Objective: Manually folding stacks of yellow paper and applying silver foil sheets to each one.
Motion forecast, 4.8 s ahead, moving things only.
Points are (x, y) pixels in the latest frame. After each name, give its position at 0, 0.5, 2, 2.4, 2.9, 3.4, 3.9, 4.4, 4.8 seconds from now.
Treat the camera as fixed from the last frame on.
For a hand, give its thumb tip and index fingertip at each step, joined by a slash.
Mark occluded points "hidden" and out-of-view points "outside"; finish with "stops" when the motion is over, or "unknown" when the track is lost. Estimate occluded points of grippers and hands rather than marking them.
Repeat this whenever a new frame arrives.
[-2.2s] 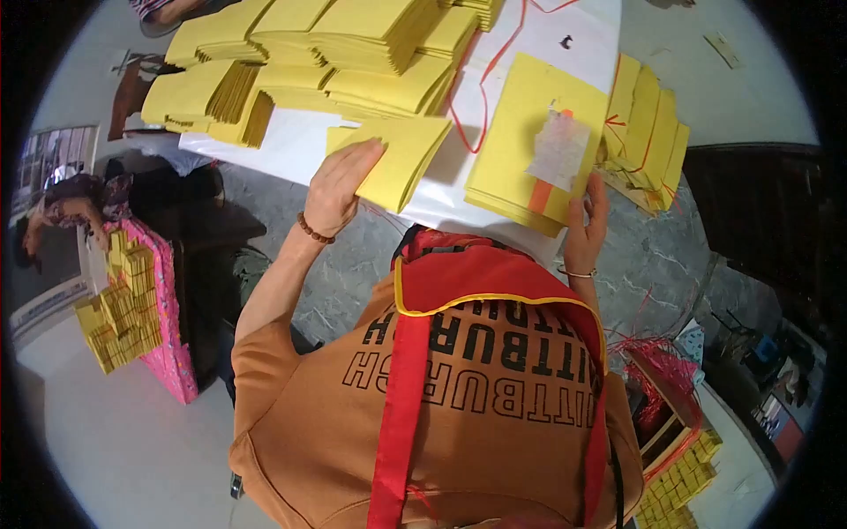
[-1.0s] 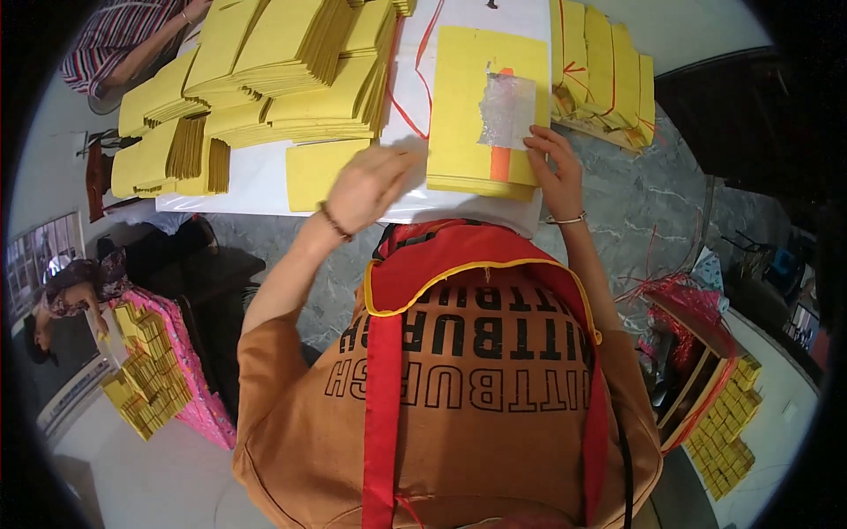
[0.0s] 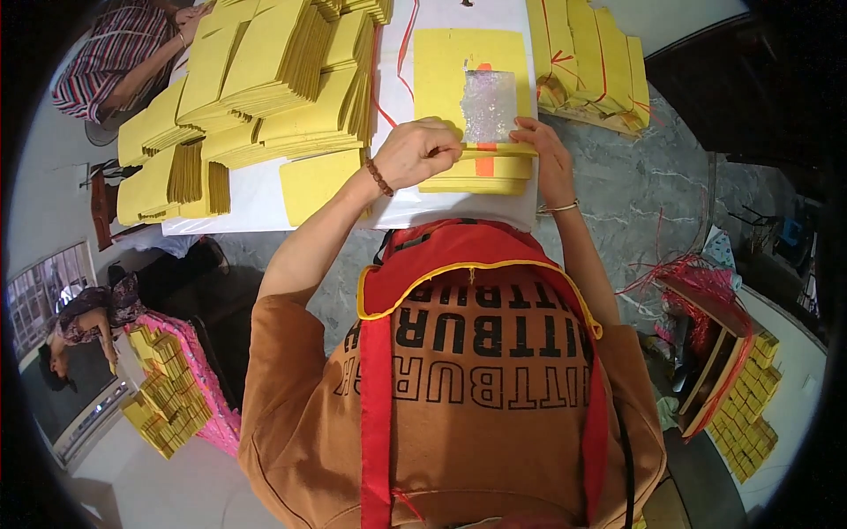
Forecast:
yellow paper sheet with silver foil: (474, 98) (473, 94) (467, 116) (468, 114) (472, 114) (473, 117) (377, 103) (324, 189) (331, 187)
left hand: (453, 156)/(450, 153) (452, 163)/(455, 136) (431, 115)/(429, 123) (432, 111)/(425, 111) (479, 144)/(480, 107) (482, 161)/(483, 112) (347, 153)/(356, 102) (329, 212)/(339, 182) (333, 226)/(343, 179)
right hand: (538, 132)/(514, 135) (515, 144)/(515, 130) (510, 134)/(517, 114) (509, 133)/(513, 119) (506, 137)/(513, 120) (497, 168)/(503, 136) (526, 147)/(524, 126) stops

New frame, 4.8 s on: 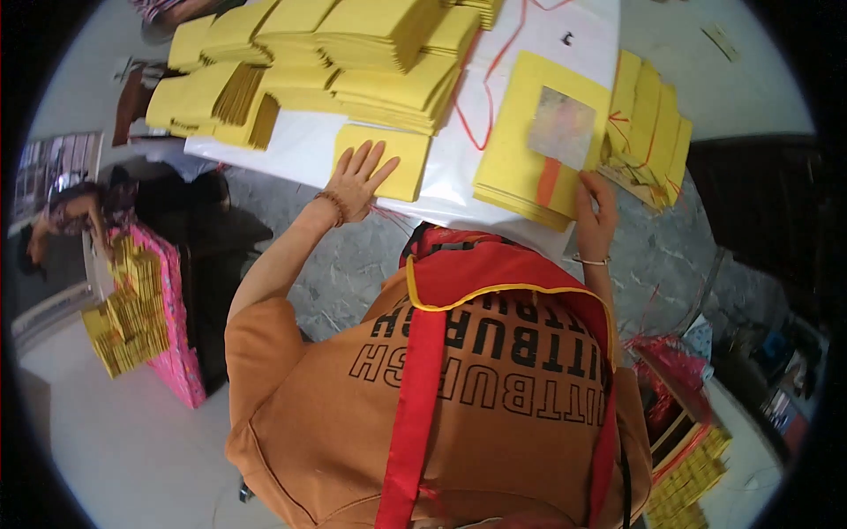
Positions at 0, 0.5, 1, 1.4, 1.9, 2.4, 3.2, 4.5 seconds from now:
left hand: (366, 199)/(395, 158) (484, 197)/(510, 167) (519, 187)/(516, 178) (516, 179)/(513, 176) (517, 171)/(516, 165) (507, 137)/(524, 126) (499, 139)/(493, 137) (543, 176)/(556, 147)
right hand: (581, 189)/(583, 175) (576, 187)/(579, 174) (577, 184)/(575, 176) (585, 180)/(574, 174) (566, 184)/(572, 175) (585, 172)/(593, 158) (575, 179)/(588, 161) (561, 180)/(578, 166)

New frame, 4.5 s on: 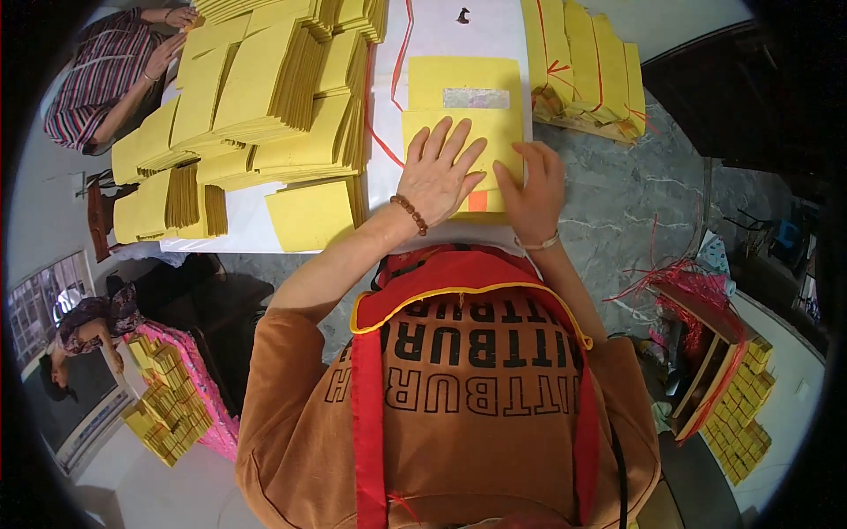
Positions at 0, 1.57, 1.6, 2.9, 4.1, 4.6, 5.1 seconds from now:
yellow paper sheet with silver foil: (466, 151) (317, 214) (318, 213) (311, 210) stops
yellow paper sheet with silver foil: (466, 85) (466, 85) (466, 85) (469, 131) (465, 119) (466, 184) (473, 141)
left hand: (477, 175)/(481, 141) (319, 229)/(329, 203) (322, 229)/(331, 203) (455, 199)/(448, 191) (426, 169)/(442, 135) (416, 200)/(439, 189) (430, 148)/(426, 145)
right hand: (496, 173)/(510, 152) (532, 165)/(528, 149) (532, 165)/(528, 150) (514, 164)/(512, 154) (511, 173)/(511, 159) (514, 215)/(510, 207) (513, 169)/(527, 135)

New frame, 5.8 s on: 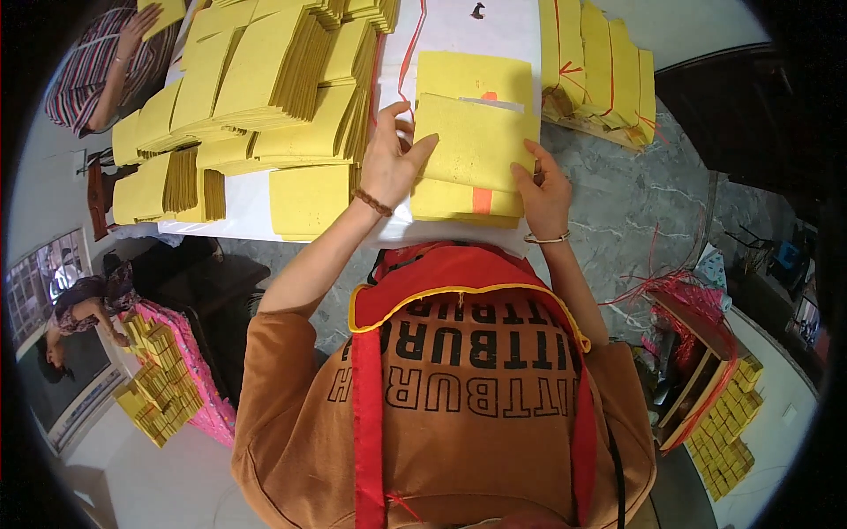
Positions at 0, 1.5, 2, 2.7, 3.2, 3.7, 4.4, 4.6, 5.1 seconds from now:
yellow paper sheet with silver foil: (475, 143) (463, 154) (315, 200) (318, 204) (306, 202) stops
yellow paper sheet with silver foil: (475, 75) (475, 75) (475, 75) (475, 75) (473, 133) (474, 126) (474, 120) (474, 118) (472, 174)
left hand: (433, 145)/(416, 120) (450, 176)/(468, 140) (307, 216)/(320, 191) (323, 235)/(334, 189) (456, 205)/(461, 185) (458, 186)/(454, 183) (455, 183)/(453, 173) (440, 191)/(450, 156) (414, 189)/(438, 172)
right hand: (513, 167)/(524, 145) (565, 165)/(551, 143) (559, 158)/(541, 143) (529, 168)/(526, 157) (518, 173)/(516, 165) (523, 166)/(515, 163) (514, 176)/(516, 163) (514, 173)/(516, 162) (520, 200)/(516, 185)

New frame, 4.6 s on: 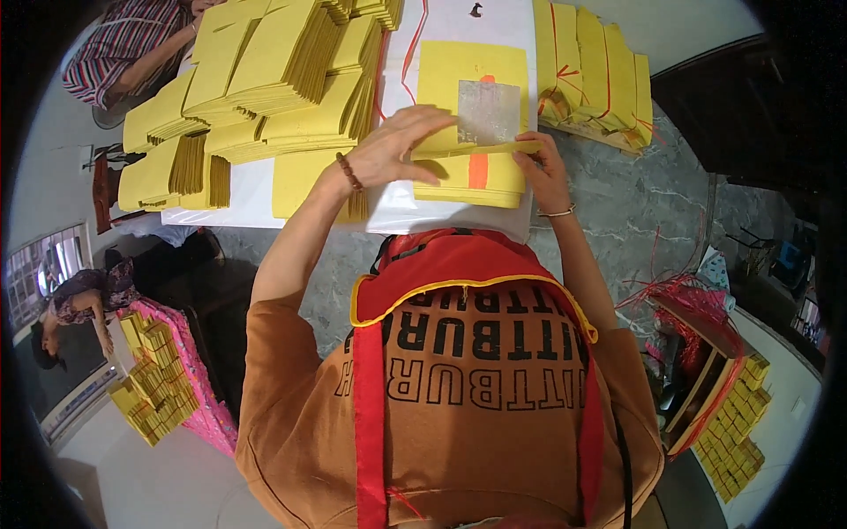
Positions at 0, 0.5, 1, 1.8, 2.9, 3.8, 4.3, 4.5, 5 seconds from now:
yellow paper sheet with silver foil: (474, 103) (473, 154) (479, 124) (472, 121) (473, 122) (467, 117) (298, 188) (312, 187) (323, 185)
left hand: (441, 169)/(451, 136) (417, 167)/(439, 150) (436, 124)/(437, 122) (432, 117)/(425, 131) (488, 153)/(492, 113) (470, 144)/(481, 112) (289, 206)/(301, 178) (309, 205)/(322, 177) (320, 221)/(331, 180)
right hand: (514, 157)/(516, 147) (520, 180)/(516, 164) (516, 147)/(522, 125) (512, 135)/(520, 123) (498, 167)/(509, 140) (540, 155)/(533, 135) (531, 151)/(527, 135) (528, 151)/(523, 138) (525, 149)/(520, 139)

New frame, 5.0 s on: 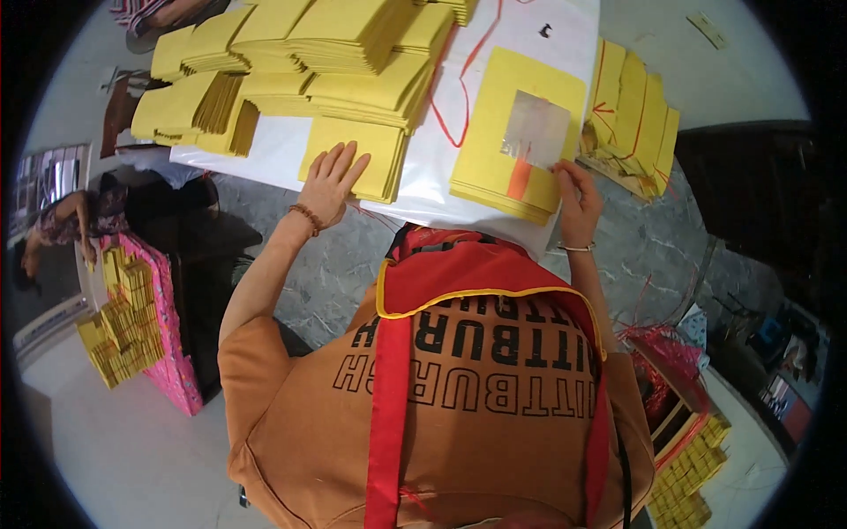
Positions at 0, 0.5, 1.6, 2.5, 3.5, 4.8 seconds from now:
yellow paper sheet with silver foil: (520, 130) (523, 131) (525, 124) (524, 118) (519, 160) (521, 144)
left hand: (341, 193)/(365, 154) (482, 190)/(498, 162) (500, 182)/(500, 171) (499, 158)/(498, 154) (465, 181)/(485, 164) (495, 126)/(490, 99)
right hand: (563, 174)/(561, 164) (548, 179)/(552, 167) (577, 174)/(557, 161) (548, 172)/(553, 160) (539, 208)/(540, 189) (552, 168)/(565, 151)

